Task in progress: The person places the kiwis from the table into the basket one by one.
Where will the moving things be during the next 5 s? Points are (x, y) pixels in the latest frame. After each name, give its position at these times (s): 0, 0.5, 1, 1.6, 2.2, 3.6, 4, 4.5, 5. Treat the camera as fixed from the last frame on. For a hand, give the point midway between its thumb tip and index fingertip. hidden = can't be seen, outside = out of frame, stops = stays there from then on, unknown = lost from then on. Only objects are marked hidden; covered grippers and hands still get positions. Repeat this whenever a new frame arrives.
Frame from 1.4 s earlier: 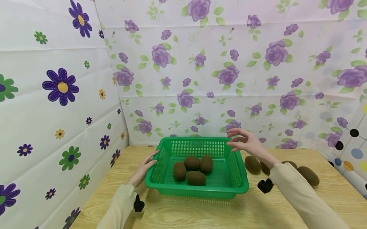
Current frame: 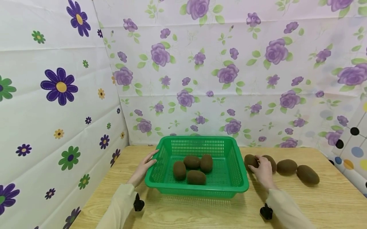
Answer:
brown kiwi: (251, 162) (250, 161) (254, 154) (232, 134) (195, 143) (176, 157) stops
right hand: (247, 160) (246, 159) (248, 152) (230, 133) (193, 141) (174, 154) (176, 147) (184, 135) (208, 129)

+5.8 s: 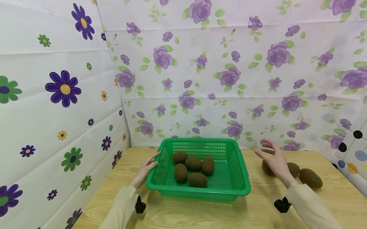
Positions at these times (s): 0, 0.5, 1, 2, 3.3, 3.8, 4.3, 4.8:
brown kiwi: (268, 167) (268, 167) (270, 166) (266, 165) (210, 142) (183, 160) (175, 172) (174, 177)
right hand: (256, 145) (266, 156) (265, 162) (260, 162) (209, 140) (182, 157) (172, 169) (171, 173)

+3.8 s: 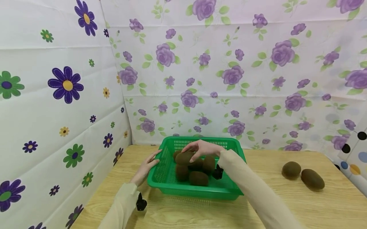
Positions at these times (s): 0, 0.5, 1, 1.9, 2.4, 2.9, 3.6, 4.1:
brown kiwi: (185, 158) (177, 171) (176, 175) (183, 181) stops
right hand: (183, 155) (173, 167) (172, 172) (173, 160) (187, 147) (210, 142) (261, 140) (293, 153)

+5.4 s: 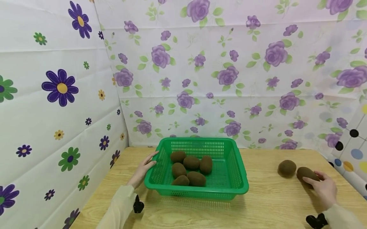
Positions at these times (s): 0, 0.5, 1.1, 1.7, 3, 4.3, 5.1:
brown kiwi: (307, 176) (312, 169) (268, 143) (226, 141) (214, 156) (214, 161) (214, 161)
right hand: (304, 173) (309, 165) (266, 140) (224, 138) (212, 155) (206, 138) (239, 135)

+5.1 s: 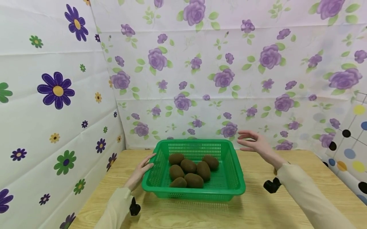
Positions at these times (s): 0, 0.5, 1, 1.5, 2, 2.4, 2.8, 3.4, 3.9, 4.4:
brown kiwi: (282, 169) (282, 169) (282, 169) (283, 169) (282, 168) (274, 161) (259, 152) (225, 146) (209, 155) (212, 169)
right hand: (235, 136) (258, 144) (276, 154) (280, 163) (277, 165) (271, 158) (257, 150) (223, 143) (205, 152) (209, 165)

